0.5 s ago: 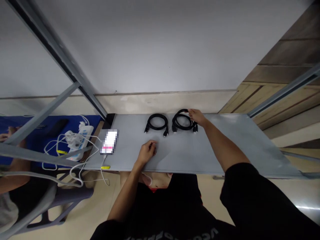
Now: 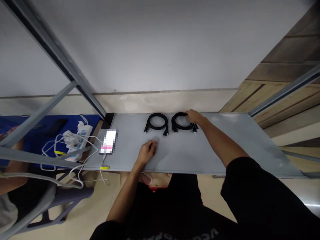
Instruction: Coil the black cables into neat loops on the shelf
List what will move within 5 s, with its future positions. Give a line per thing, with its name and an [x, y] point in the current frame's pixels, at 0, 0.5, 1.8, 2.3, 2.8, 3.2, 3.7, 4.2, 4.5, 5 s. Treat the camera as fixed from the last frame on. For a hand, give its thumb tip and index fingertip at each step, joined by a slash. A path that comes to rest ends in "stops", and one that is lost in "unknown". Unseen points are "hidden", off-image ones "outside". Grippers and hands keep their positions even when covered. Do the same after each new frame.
black coiled cable: [157, 121] [157, 121] [153, 153] [153, 152] [156, 152] [157, 155] [161, 148] [165, 151] [161, 149] [154, 147]
right hand: [186, 117]/[184, 116] [181, 115]/[182, 113] [158, 140]/[155, 139] [167, 137]/[166, 138] [161, 140]/[156, 137] [159, 143]/[153, 141] [168, 139]/[166, 138] [165, 141]/[162, 135] [172, 137]/[168, 132] [198, 130]/[190, 134]

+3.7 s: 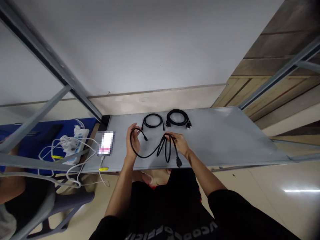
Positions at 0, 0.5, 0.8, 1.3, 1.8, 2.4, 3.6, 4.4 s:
black coiled cable: [158, 145] [162, 148] [158, 147] [151, 145] [153, 147] [153, 149] [154, 145] [162, 146]
left hand: [136, 129]/[138, 126] [152, 135]/[153, 128] [147, 133]/[149, 132] [126, 130]/[127, 130] [142, 133]/[142, 134] [153, 142]/[152, 136] [145, 142]/[147, 139] [153, 143]/[151, 144]
right hand: [164, 136]/[162, 136] [161, 138]/[158, 134] [167, 134]/[164, 130] [191, 125]/[184, 130] [175, 130]/[178, 135] [157, 146]/[159, 144] [166, 145]/[168, 144] [165, 134]/[162, 136]

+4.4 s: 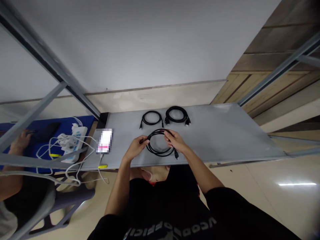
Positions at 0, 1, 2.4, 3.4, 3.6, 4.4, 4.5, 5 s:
black coiled cable: [161, 143] [154, 141] [157, 138] [156, 139] [157, 138] [153, 139] stops
left hand: [151, 141]/[150, 141] [147, 130]/[150, 129] [149, 135]/[151, 131] [149, 137]/[152, 129] [151, 136]/[151, 128] [146, 135]/[145, 131] [146, 135]/[146, 131] [148, 132]/[149, 129]
right hand: [163, 131]/[161, 133] [161, 135]/[161, 135] [161, 129]/[158, 130] [160, 131]/[157, 128] unknown

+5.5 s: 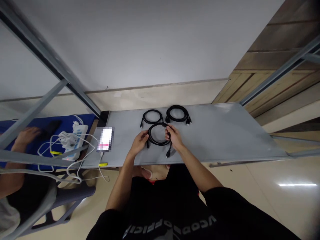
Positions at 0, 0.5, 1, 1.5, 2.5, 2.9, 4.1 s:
black coiled cable: [159, 135] [159, 137] [158, 135] [159, 138] [155, 138] [155, 140] [176, 113]
left hand: [148, 135]/[149, 132] [149, 137]/[148, 135] [147, 135]/[146, 131] [152, 134]/[152, 132] [152, 127]/[153, 127] [155, 130]/[156, 126] [151, 137]/[154, 136]
right hand: [165, 126]/[166, 128] [165, 129]/[165, 130] [166, 129]/[166, 128] [165, 128]/[167, 132] [163, 131]/[162, 132] [159, 130]/[158, 129] [182, 100]/[179, 104]

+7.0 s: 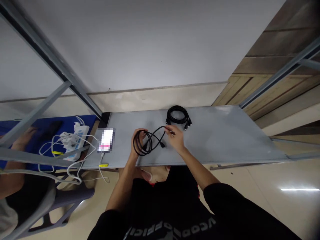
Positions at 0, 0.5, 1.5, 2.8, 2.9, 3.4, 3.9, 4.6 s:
black coiled cable: [147, 141] [155, 144] [160, 139] [152, 138] [152, 139] [154, 142] [152, 145] [150, 140]
left hand: [143, 131]/[145, 131] [153, 133]/[152, 125] [134, 122]/[135, 119] [118, 124]/[120, 126] [121, 125]/[123, 127] [153, 136]/[153, 134] [146, 137]/[148, 134] [141, 139]/[137, 138]
right hand: [164, 129]/[162, 128] [157, 132]/[153, 131] [165, 129]/[163, 130] [198, 119]/[197, 128] [194, 120]/[196, 128] [167, 130]/[167, 133] [161, 139]/[161, 138] [163, 145]/[163, 142]

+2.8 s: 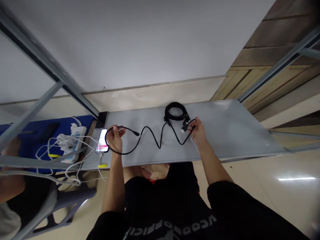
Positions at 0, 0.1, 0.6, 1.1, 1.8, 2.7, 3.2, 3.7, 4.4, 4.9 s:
black coiled cable: [150, 137] [150, 137] [152, 141] [150, 144] [148, 139] [158, 136] [155, 139] [156, 140] [149, 119] [148, 119]
left hand: [115, 124]/[117, 126] [118, 125]/[120, 127] [151, 134]/[151, 132] [144, 136]/[146, 132] [139, 138]/[136, 137] [148, 136]/[147, 144] [146, 129]/[149, 127] [148, 134]/[155, 128] [146, 112]/[150, 110] [153, 119]/[150, 112]
right hand: [196, 115]/[196, 125] [192, 117]/[194, 125] [165, 128]/[165, 131] [159, 138]/[160, 136] [161, 143]/[162, 140] [163, 125]/[162, 129] [160, 128]/[156, 128] [158, 127]/[154, 131] [180, 100]/[179, 100] [182, 106]/[179, 105]

